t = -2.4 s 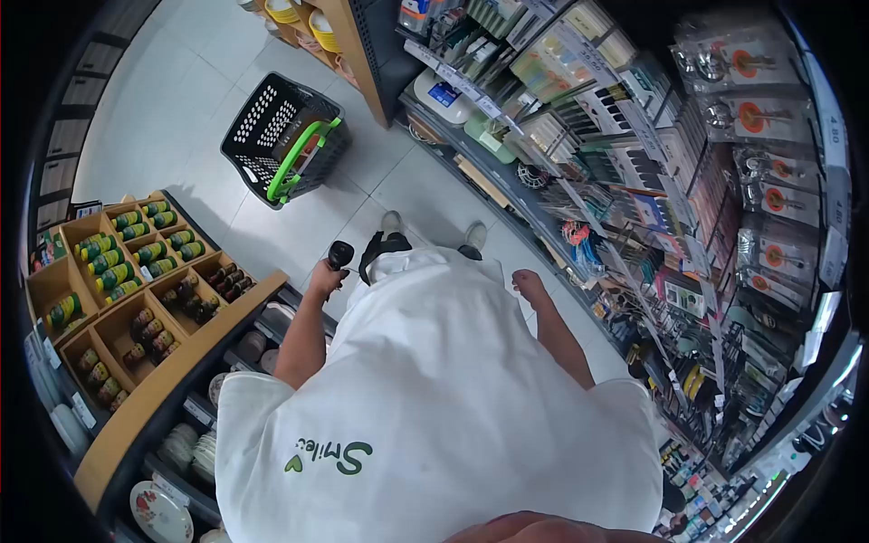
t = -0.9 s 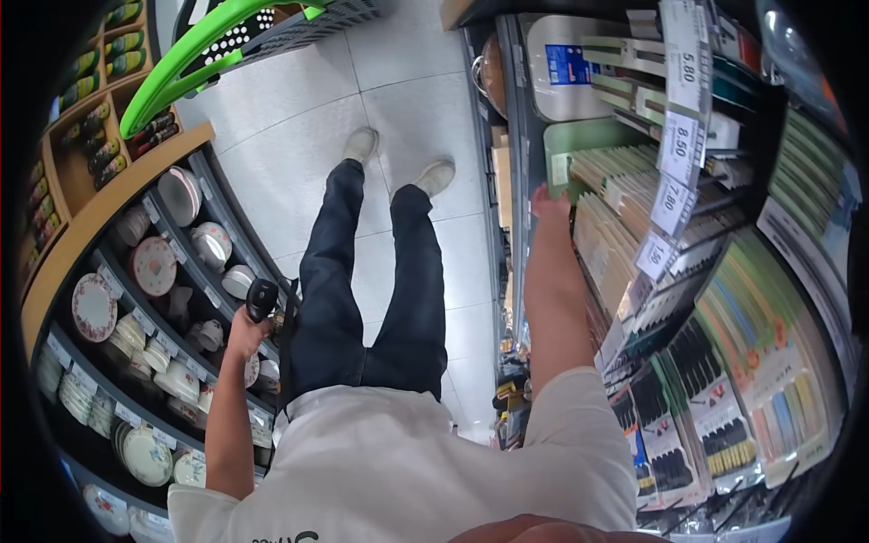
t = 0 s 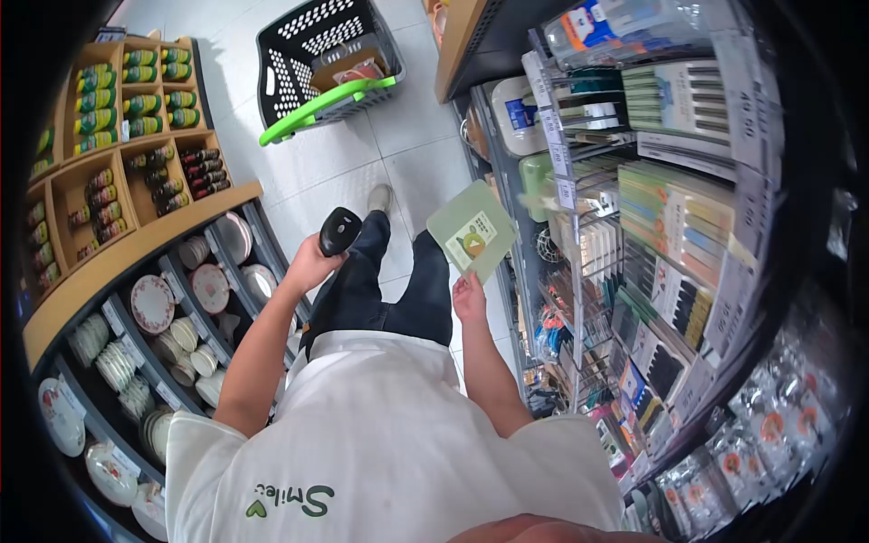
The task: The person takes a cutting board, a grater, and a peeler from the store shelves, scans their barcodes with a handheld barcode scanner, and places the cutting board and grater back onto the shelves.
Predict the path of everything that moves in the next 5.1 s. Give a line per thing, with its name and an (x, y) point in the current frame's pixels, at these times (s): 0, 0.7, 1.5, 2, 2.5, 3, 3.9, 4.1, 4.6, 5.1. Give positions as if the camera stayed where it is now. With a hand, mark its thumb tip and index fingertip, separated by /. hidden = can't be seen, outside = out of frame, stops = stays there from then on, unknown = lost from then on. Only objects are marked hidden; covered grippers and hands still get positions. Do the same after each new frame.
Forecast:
translucent green cutting board: (471, 231) (506, 230) (262, 314) (126, 486) hidden hidden (150, 531) (140, 511) (126, 507) (121, 509)
black handheld barcode scanner: (338, 233) (307, 215) (194, 180) (67, 299) (49, 310) (41, 316) (79, 310) (88, 298) (79, 302) (75, 309)
left hand: (344, 258)/(338, 252) (313, 243)/(309, 236) (222, 204)/(232, 182) (110, 356)/(95, 284) (83, 357)/(82, 300) (62, 344)/(65, 314) (111, 347)/(140, 324) (118, 336)/(147, 308) (109, 342)/(139, 320) (109, 349)/(134, 343)
right hand: (474, 271)/(468, 271) (505, 273)/(500, 270) (403, 335)/(395, 318) (368, 424)/(358, 410) (390, 471)/(354, 435) (372, 496)/(351, 454) (387, 459)/(369, 427) (381, 457)/(362, 428) (373, 450)/(356, 418) (378, 442)/(362, 413)

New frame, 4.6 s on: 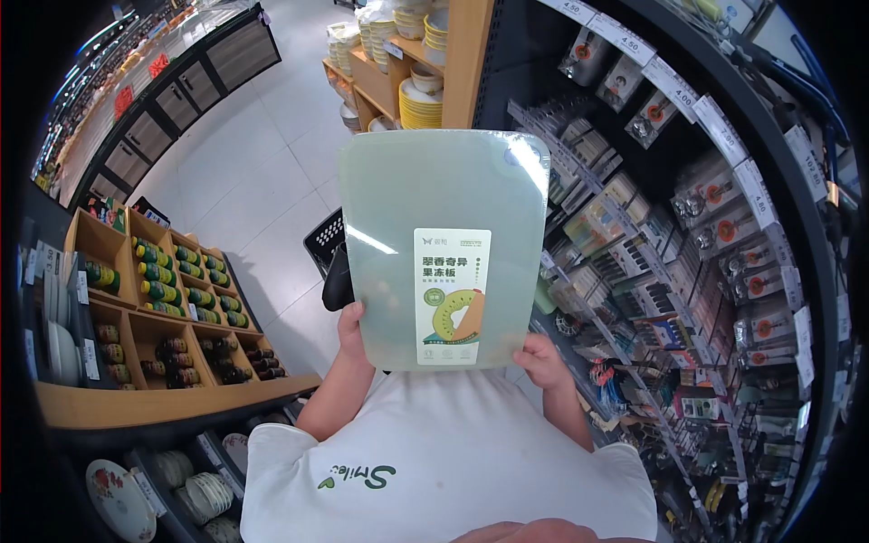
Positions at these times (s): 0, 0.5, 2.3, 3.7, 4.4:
translucent green cutting board: (444, 251) (450, 247) (437, 261) (446, 244) (489, 233)
left hand: (357, 304)/(394, 282) (358, 306)/(395, 285) (349, 322)/(389, 294) (366, 307)/(400, 280) (401, 303)/(383, 267)
right hand: (513, 356)/(497, 342) (514, 354)/(499, 341) (510, 365)/(494, 352) (514, 334)/(498, 314) (481, 300)/(463, 326)

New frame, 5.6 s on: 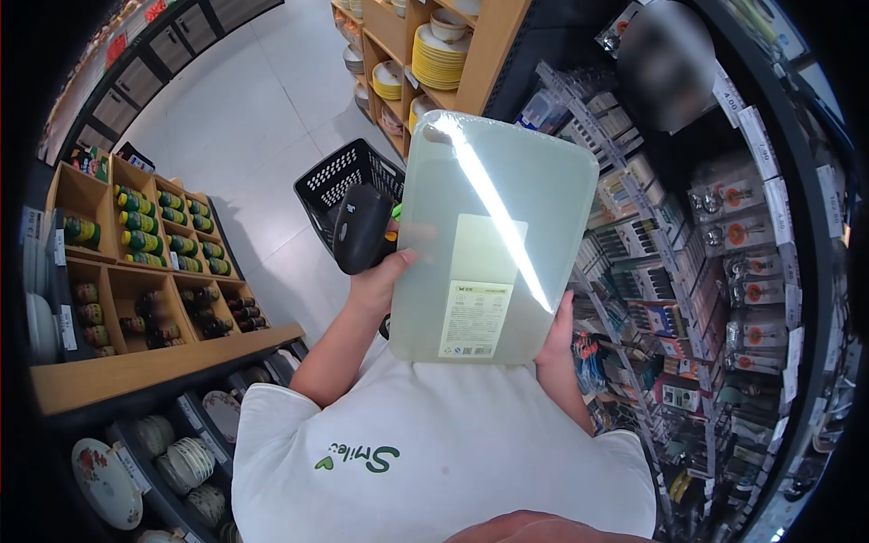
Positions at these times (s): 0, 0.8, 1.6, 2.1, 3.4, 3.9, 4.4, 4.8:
translucent green cutting board: (490, 242) (531, 215) (635, 203) (563, 247) (569, 278) (576, 280) (568, 285) (566, 288)
black handheld barcode scanner: (363, 229) (407, 209) (551, 342) (470, 294) (471, 322) (482, 326) (468, 336) (457, 337)
left hand: (411, 256)/(399, 224) (441, 230)/(434, 211) (553, 364)/(546, 349) (500, 300)/(488, 277) (512, 336)/(497, 317) (524, 342)/(508, 319) (511, 351)/(495, 328) (501, 352)/(487, 331)
right hand: (561, 289)/(525, 276) (588, 270)/(569, 258) (655, 264)/(643, 245) (619, 288)/(603, 281) (619, 314)/(592, 301) (623, 318)/(594, 305) (619, 322)/(589, 310) (620, 325)/(594, 315)

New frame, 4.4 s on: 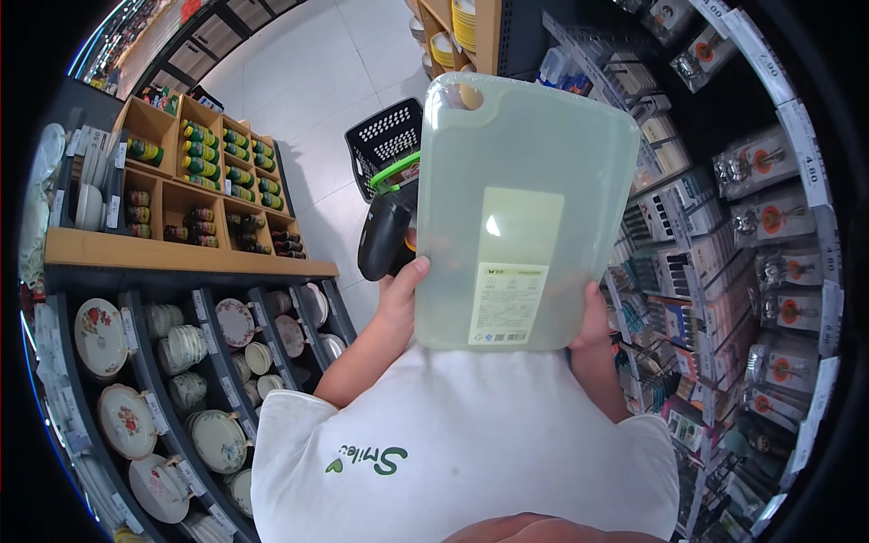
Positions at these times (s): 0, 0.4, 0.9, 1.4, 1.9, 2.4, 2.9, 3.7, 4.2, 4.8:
translucent green cutting board: (520, 216) (518, 219) (521, 229) (509, 233) (491, 234) (500, 243) (489, 233) (488, 221) (471, 218) (510, 233)
black handheld barcode scanner: (386, 236) (383, 240) (390, 240) (378, 239) (354, 246) (366, 247) (359, 236) (357, 233) (359, 230) (495, 318)
left hand: (427, 263)/(423, 240) (423, 266)/(422, 246) (420, 263)/(443, 246) (417, 264)/(417, 243) (395, 270)/(400, 247) (409, 279)/(417, 251) (403, 256)/(427, 236) (391, 253)/(425, 235) (404, 252)/(393, 231) (485, 305)/(490, 293)
right hand: (592, 283)/(560, 263) (591, 286)/(562, 268) (593, 299)/(568, 276) (571, 295)/(548, 279) (561, 292)/(539, 278) (562, 303)/(543, 289) (547, 302)/(536, 279) (562, 309)/(543, 289) (531, 286)/(536, 251) (525, 263)/(505, 242)

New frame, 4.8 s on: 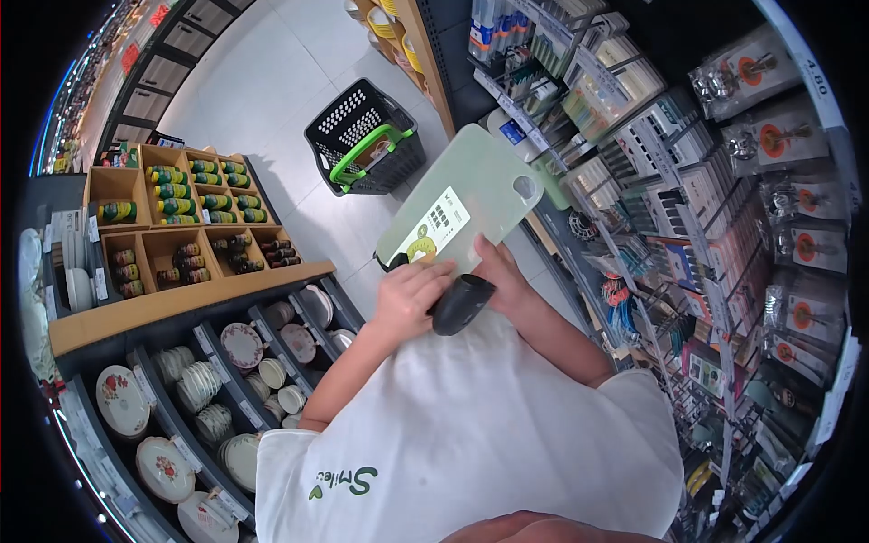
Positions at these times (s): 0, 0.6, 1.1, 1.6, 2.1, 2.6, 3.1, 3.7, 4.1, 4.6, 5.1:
translucent green cutting board: (459, 206) (438, 230) (442, 231) (497, 213) (533, 189) (556, 182) (541, 171) (548, 170) (551, 178) stops
black handheld barcode scanner: (459, 304) (363, 247) (389, 229) (430, 214) (375, 301) (391, 304) (385, 296) (390, 299) (389, 302) (363, 317) (333, 309)
black shopping basket with green handle: (364, 138) (364, 138) (364, 138) (364, 138) (364, 138) (364, 138) (364, 138) (364, 138) (364, 138) (355, 134) (380, 166)
left hand: (447, 292)/(447, 279) (384, 261)/(374, 251) (408, 244)/(406, 239) (436, 228)/(440, 224) (381, 312)/(380, 312) (393, 315)/(392, 315) (392, 307)/(391, 308) (396, 309)/(395, 310) (395, 313)/(394, 312) (371, 327)/(368, 328) (345, 322)/(342, 326)
right hand: (481, 237)/(461, 215) (478, 216)/(459, 219) (474, 262)/(466, 261) (508, 251)/(505, 246) (536, 222)/(537, 219) (568, 206)/(567, 205) (537, 194)/(543, 183) (540, 190)/(552, 178) (487, 203)/(497, 186) (349, 173)/(341, 152) (394, 237)/(397, 223)

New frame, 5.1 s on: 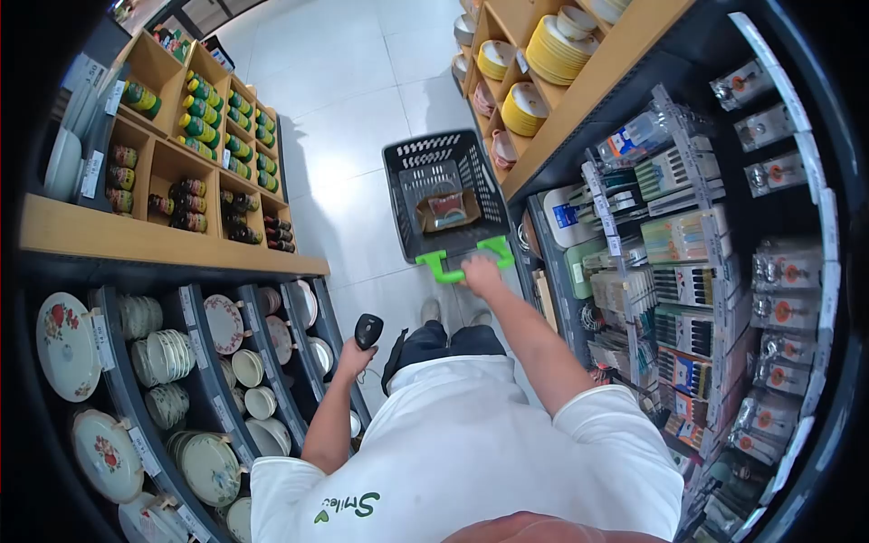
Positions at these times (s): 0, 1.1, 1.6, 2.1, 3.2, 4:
black handheld barcode scanner: (367, 331) (487, 356) (486, 370) (501, 390) (505, 393) (506, 398)
black shopping basket with green handle: (445, 198) (467, 267) (464, 275) (469, 293) stops
left hand: (376, 349)/(370, 352) (486, 379)/(489, 360) (487, 387)/(481, 359) (501, 405)/(492, 375) (508, 410)/(501, 380) (512, 414)/(507, 383)
right hand: (460, 281)/(467, 269) (493, 352)/(493, 341) (504, 362)/(508, 351) (520, 381)/(524, 368) stops

